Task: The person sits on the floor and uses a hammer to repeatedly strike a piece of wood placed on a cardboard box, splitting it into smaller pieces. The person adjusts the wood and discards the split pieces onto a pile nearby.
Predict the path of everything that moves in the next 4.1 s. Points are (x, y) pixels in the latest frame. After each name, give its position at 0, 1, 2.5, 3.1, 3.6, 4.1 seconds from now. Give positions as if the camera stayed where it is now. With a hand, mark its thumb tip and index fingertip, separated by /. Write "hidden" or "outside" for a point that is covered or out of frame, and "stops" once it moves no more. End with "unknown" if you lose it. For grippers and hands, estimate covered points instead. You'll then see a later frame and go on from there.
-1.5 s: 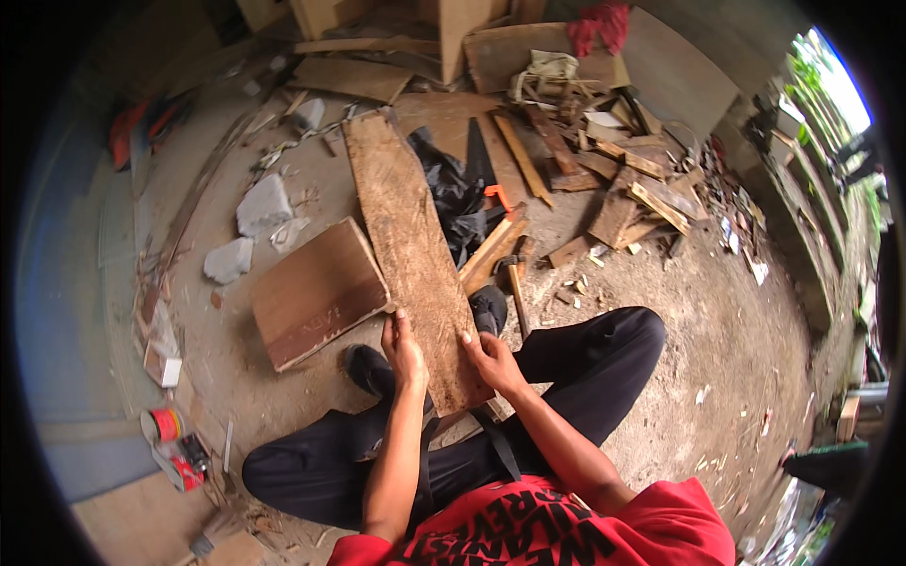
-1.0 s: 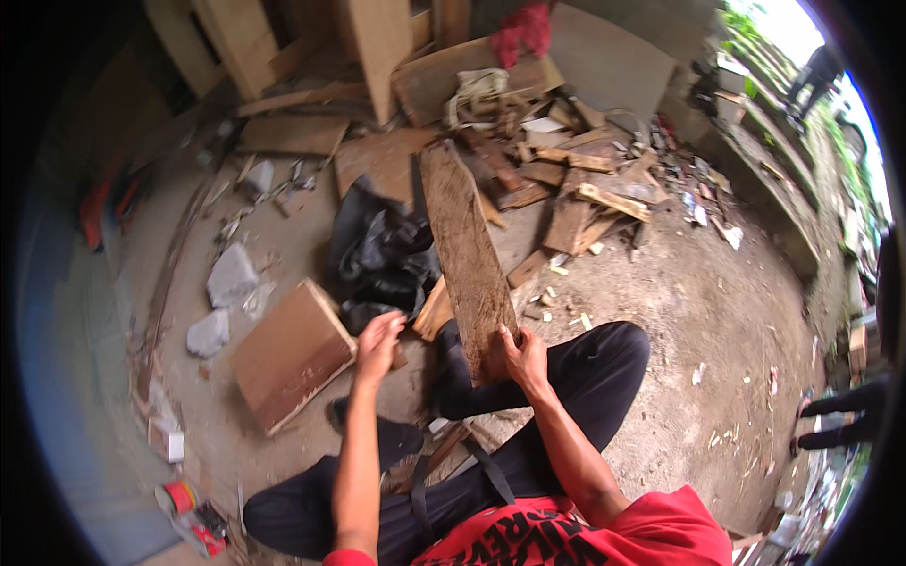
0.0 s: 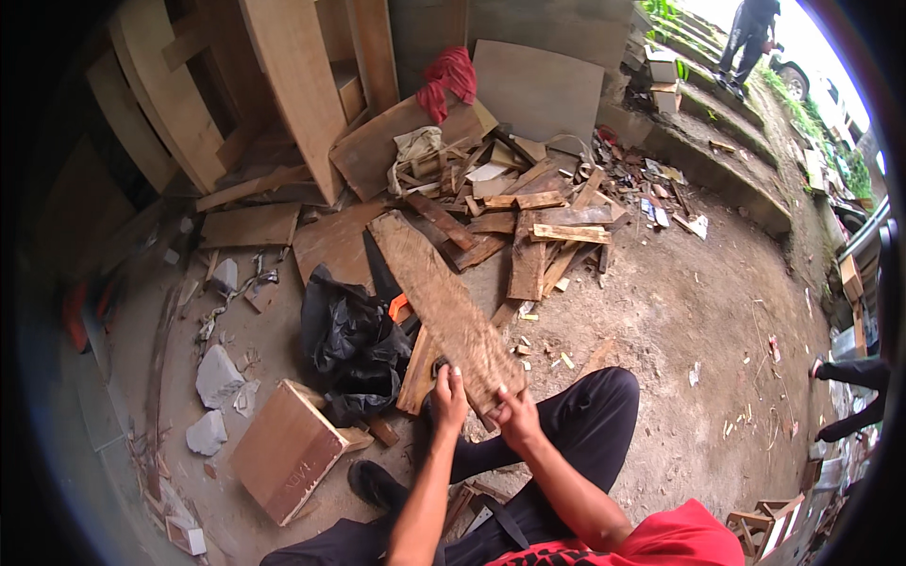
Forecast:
long weathered wooden plank: (446, 308) (426, 263) stops
short orange-brown wooden board: (528, 255) (528, 255) (300, 424) (299, 449) (320, 444) (326, 444)
claw hammer with wooden handle: (466, 387) (466, 387) (466, 387) (471, 369) (462, 357) (406, 427)
brown plywood box: (287, 451) (285, 445) (262, 470) stops
left hand: (456, 371)/(456, 372) (314, 401)/(296, 392) (305, 428)/(307, 416) (287, 455)/(298, 440) (314, 439)/(309, 443) (323, 420)/(313, 415)
right hand: (504, 388)/(504, 373) (499, 310)/(513, 306) (375, 459)/(361, 449) (472, 399)/(482, 384) (463, 384)/(473, 389) (416, 454)/(419, 457)

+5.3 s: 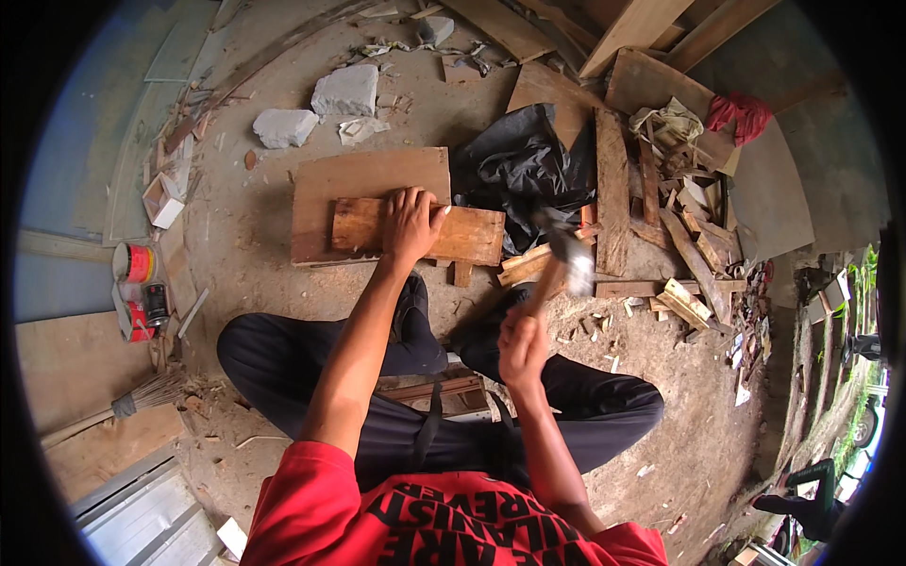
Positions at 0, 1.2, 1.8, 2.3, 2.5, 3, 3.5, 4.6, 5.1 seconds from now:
claw hammer with wooden handle: (546, 286) (493, 288) (534, 269) (520, 308) (536, 288) (518, 305) (498, 321) (519, 299) (512, 322)
left hand: (444, 209)/(430, 194) (444, 208)/(428, 179) (444, 205)/(428, 176) (447, 202)/(434, 173) unknown
right hand: (521, 318)/(507, 315) (490, 318)/(491, 306) (519, 315)/(511, 302) (514, 349)/(502, 345) (515, 335)/(511, 309) (509, 357)/(490, 347) (496, 363)/(485, 371) (510, 338)/(495, 344) (510, 359)/(495, 375)

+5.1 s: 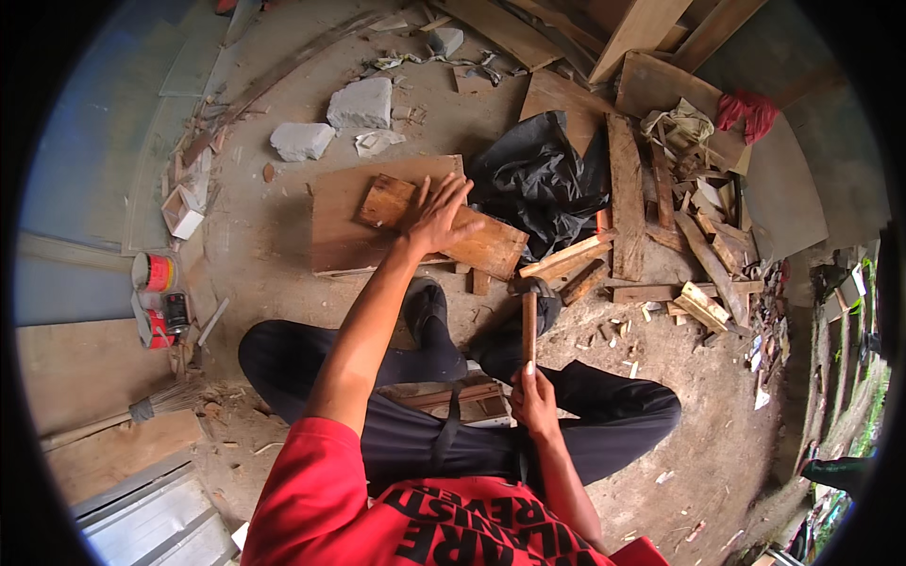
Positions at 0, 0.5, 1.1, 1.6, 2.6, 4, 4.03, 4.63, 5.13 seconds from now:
short orange-brown wooden board: (443, 226) (437, 231) (467, 242) (465, 253) (488, 225) (473, 214) (468, 215) (415, 189) (418, 210)
claw hammer with wooden handle: (529, 328) (536, 332) (510, 330) (522, 335) (542, 306) (528, 295) (526, 297) (580, 269) (511, 321)
left hand: (476, 234)/(463, 182) (448, 267)/(456, 203) (431, 274)/(452, 244) (427, 279)/(440, 258) (460, 239)/(426, 227) (429, 242)/(422, 218) (425, 238)/(418, 213) (420, 211)/(414, 209) (436, 226)/(433, 227)
right hand: (528, 365)/(513, 381) (528, 364)/(517, 378) (540, 370)/(511, 389) (556, 375)/(529, 396) (554, 348)/(526, 363) (543, 343)/(521, 365) (544, 345)/(521, 366) (572, 312)/(558, 329) (505, 360)/(510, 375)

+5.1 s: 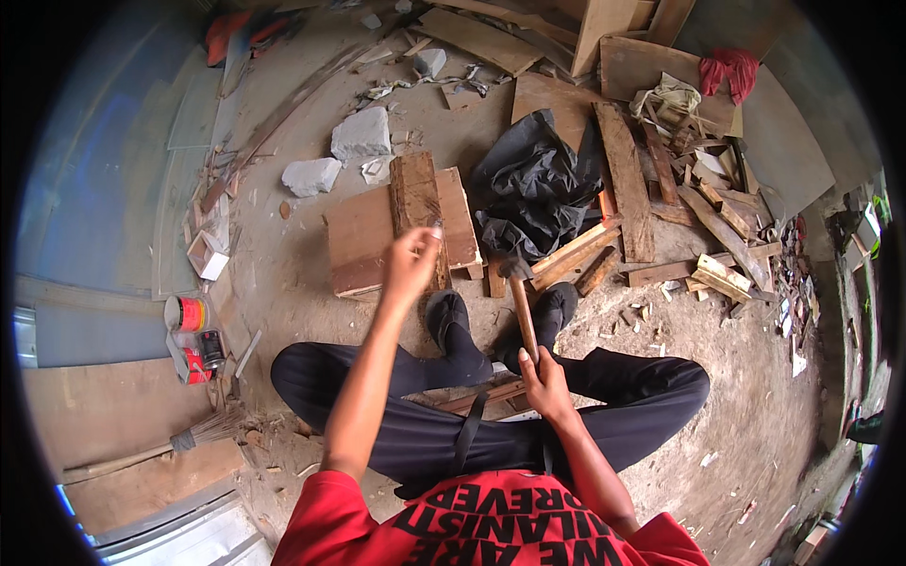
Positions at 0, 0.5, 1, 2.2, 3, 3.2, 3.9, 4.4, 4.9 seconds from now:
short orange-brown wooden board: (419, 221) (419, 221) (419, 221) (447, 236) (398, 234) (414, 238) (425, 244) (433, 249) (435, 249)
claw hammer with wooden handle: (524, 314) (525, 321) (552, 310) (553, 304) (549, 307) (550, 309) (540, 304) (513, 252) (530, 216)
left hand: (439, 234)/(437, 236) (516, 275)/(513, 278) (517, 224)/(504, 210) (426, 252)/(467, 237) (390, 234)/(404, 221) (410, 235)/(428, 230) (458, 231)/(439, 204) (469, 231)/(446, 208) (469, 231)/(446, 209)
right hand: (523, 353)/(531, 367) (528, 357)/(541, 363) (544, 340)/(550, 358) (551, 335)/(548, 355) (551, 338)/(543, 349) (551, 338)/(543, 350) (544, 341)/(530, 353) (515, 292)/(514, 305) (527, 272)/(513, 275)

